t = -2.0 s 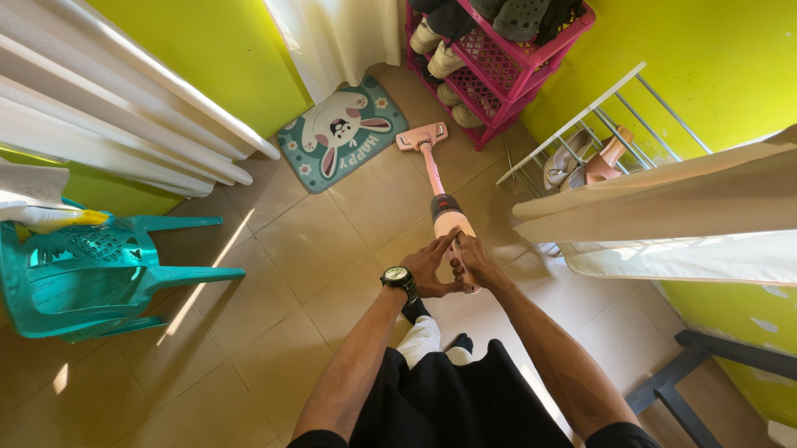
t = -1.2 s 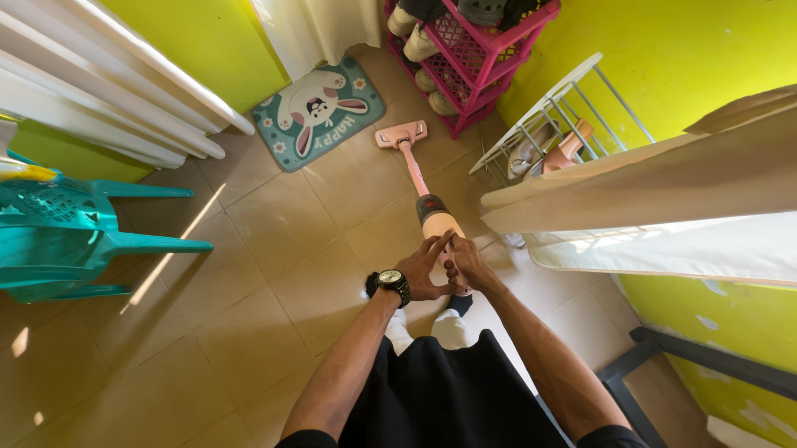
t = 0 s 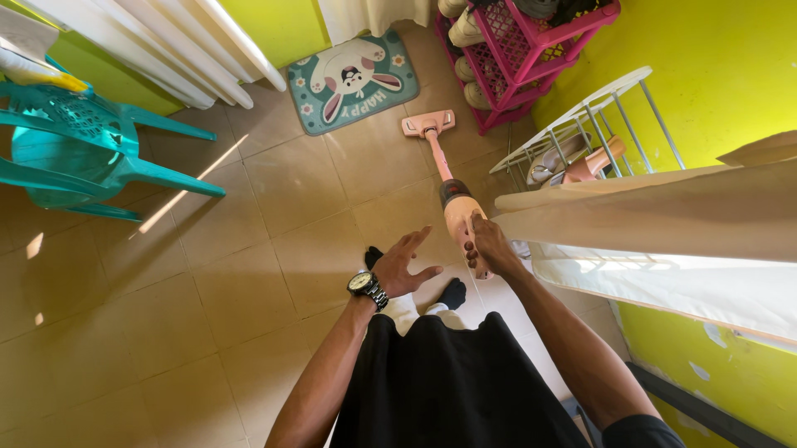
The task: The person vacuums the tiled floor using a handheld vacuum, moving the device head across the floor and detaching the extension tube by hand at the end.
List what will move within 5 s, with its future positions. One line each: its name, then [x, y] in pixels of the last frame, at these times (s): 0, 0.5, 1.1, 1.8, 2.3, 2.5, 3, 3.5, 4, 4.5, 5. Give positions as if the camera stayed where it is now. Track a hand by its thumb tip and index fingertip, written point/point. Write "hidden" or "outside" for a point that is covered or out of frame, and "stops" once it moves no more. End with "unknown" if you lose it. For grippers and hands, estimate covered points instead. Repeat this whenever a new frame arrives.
pink stick vacuum cleaner: [453, 190] [449, 178] [452, 191] [457, 207] [443, 185] [440, 180] [445, 181] [456, 202] [460, 203] [448, 177] [444, 165]
left hand: [442, 273]/[429, 225] [432, 265]/[423, 221] [425, 265]/[416, 226] [427, 265]/[418, 226] [420, 262]/[409, 224] [417, 261]/[408, 223] [418, 262]/[409, 226] [416, 261]/[412, 235] [414, 255]/[412, 234] [416, 241]/[416, 236] [412, 240]/[411, 234]
right hand: [479, 210]/[469, 229] [469, 197]/[462, 217] [470, 213]/[465, 235] [478, 221]/[475, 246] [459, 201]/[457, 225] [455, 195]/[452, 219] [461, 201]/[458, 224] [479, 220]/[476, 243] [483, 217]/[482, 244] [467, 194]/[466, 217] [455, 187]/[461, 210]

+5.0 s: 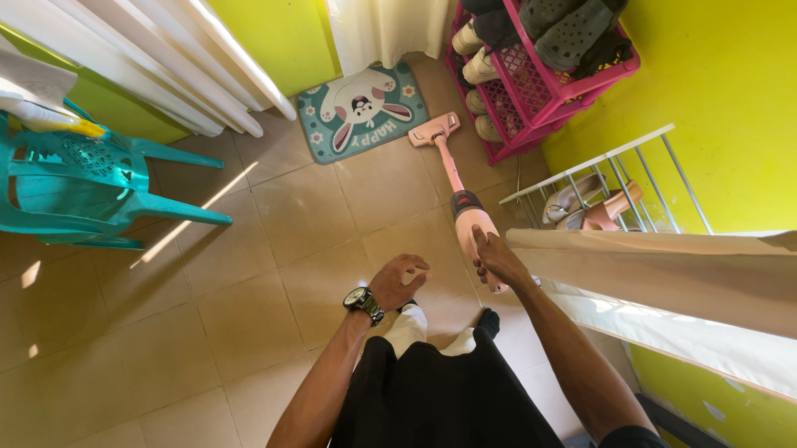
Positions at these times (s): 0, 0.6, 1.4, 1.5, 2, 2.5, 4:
pink stick vacuum cleaner: [464, 202] [485, 253] [523, 318] [522, 314] [497, 265] [486, 232] [513, 304]
left hand: [429, 277]/[428, 269] [454, 313]/[452, 299] [480, 359]/[475, 342] [478, 355]/[473, 340] [449, 339]/[442, 323] [435, 329]/[429, 312] [480, 372]/[473, 353]
right hand: [474, 225]/[478, 248] [500, 285]/[502, 306] [553, 338]/[536, 352] [551, 333]/[535, 349] [523, 283]/[509, 305] [508, 248]/[497, 268] [543, 326]/[536, 345]

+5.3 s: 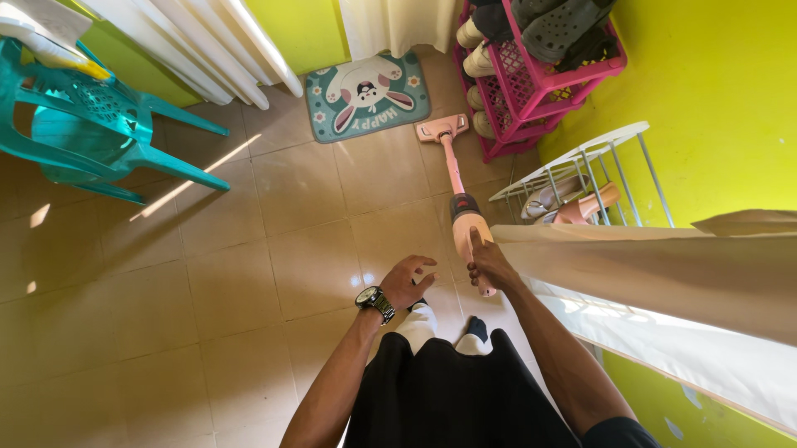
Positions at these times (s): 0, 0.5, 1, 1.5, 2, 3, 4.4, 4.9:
pink stick vacuum cleaner: [463, 204] [467, 264] [461, 294] [437, 259] [413, 225] [414, 239] [416, 245] [404, 221]
left hand: [437, 278]/[434, 264] [466, 331]/[456, 290] [490, 379]/[459, 301] [432, 326]/[407, 280] [389, 308]/[370, 269] [393, 309]/[376, 271] [405, 320]/[388, 283] [391, 313]/[375, 280]
right hand: [473, 227]/[471, 253] [480, 290]/[479, 314] [484, 311]/[483, 338] [456, 278]/[456, 302] [432, 242]/[426, 264] [433, 255]/[427, 276] [437, 255]/[432, 278] [420, 233]/[417, 256]

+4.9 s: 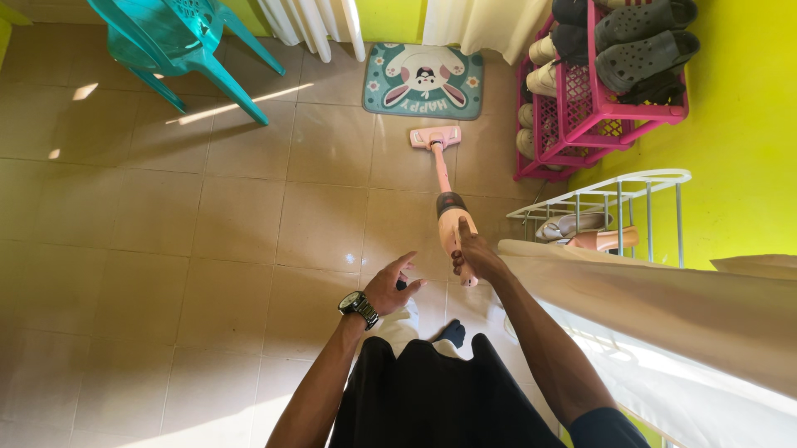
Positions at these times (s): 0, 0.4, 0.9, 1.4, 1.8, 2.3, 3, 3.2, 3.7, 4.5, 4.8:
pink stick vacuum cleaner: [450, 203] [453, 209] [450, 238] [450, 264] [435, 246] [408, 202] [371, 197] [369, 216] [355, 259] [346, 216] [345, 197]
left hand: [424, 285]/[413, 252] [423, 289]/[412, 258] [428, 306]/[421, 272] [424, 317]/[416, 284] [409, 308]/[401, 277] [376, 273]/[369, 246] [359, 278]/[354, 241] [368, 302]/[361, 249] [351, 358]/[353, 287] [339, 311]/[343, 244] [334, 289]/[342, 226]
right hand: [463, 216]/[454, 240] [467, 228]/[460, 253] [466, 258]/[460, 283] [469, 283]/[466, 309] [450, 266]/[452, 292] [420, 217]/[420, 245] [384, 212]/[373, 233] [383, 231]/[370, 254] [379, 275]/[364, 294] [367, 241]/[357, 260] [362, 224]/[354, 240]

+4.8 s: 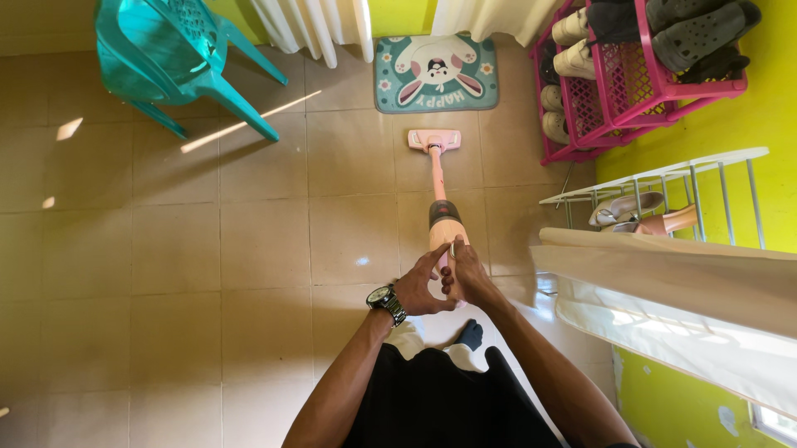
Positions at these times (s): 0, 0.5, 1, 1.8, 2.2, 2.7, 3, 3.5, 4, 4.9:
pink stick vacuum cleaner: [443, 210] [439, 189] [454, 209] [470, 257] [466, 253] [453, 228] [441, 207] [431, 189] [433, 211] [431, 192]
left hand: [459, 308]/[447, 242] [451, 279]/[441, 216] [473, 302]/[462, 235] [508, 356]/[483, 272] [499, 352]/[478, 269] [476, 326]/[459, 247] [463, 303]/[445, 236] [430, 287]/[417, 228] [429, 289]/[412, 231] [418, 282]/[399, 227]
right hand: [461, 236]/[450, 252] [455, 209]/[443, 228] [472, 233]/[463, 251] [493, 270]/[478, 286] [485, 269]/[474, 285] [471, 248]/[458, 268] [460, 227]/[446, 247] [452, 209]/[435, 228] [454, 232]/[442, 251] [455, 206]/[440, 228]

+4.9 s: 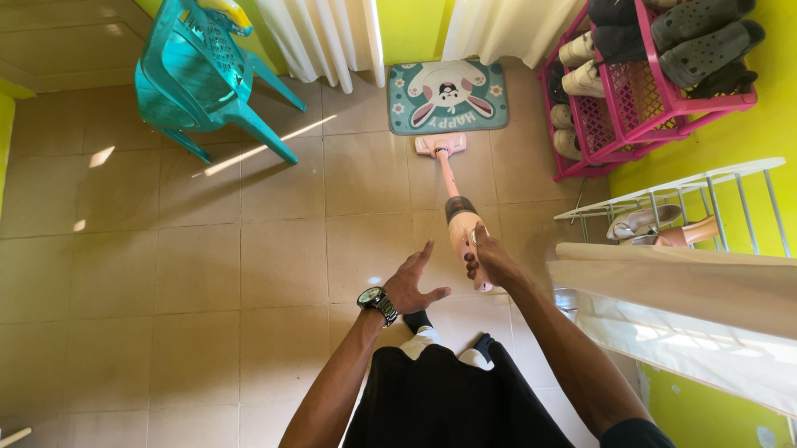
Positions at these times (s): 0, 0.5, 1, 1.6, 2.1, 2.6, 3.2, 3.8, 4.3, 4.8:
pink stick vacuum cleaner: [458, 207] [466, 215] [483, 241] [504, 256] [480, 237] [447, 223] [430, 244] [434, 265] [417, 246] [393, 224]
left hand: [448, 294]/[428, 240] [454, 296]/[433, 239] [473, 303]/[451, 245] [471, 311]/[451, 260] [454, 305]/[431, 259] [431, 313]/[407, 265] [428, 319]/[405, 271] [423, 327]/[399, 280] [405, 315]/[381, 272] [373, 307]/[358, 272]
right hand: [482, 221]/[466, 242] [491, 231]/[476, 252] [516, 256]/[507, 280] [543, 263]/[540, 292] [513, 250]/[508, 274] [473, 235]/[467, 262] [452, 256]/[443, 278] [454, 273]/[453, 298] [434, 260]/[434, 285] [409, 240]/[411, 263]

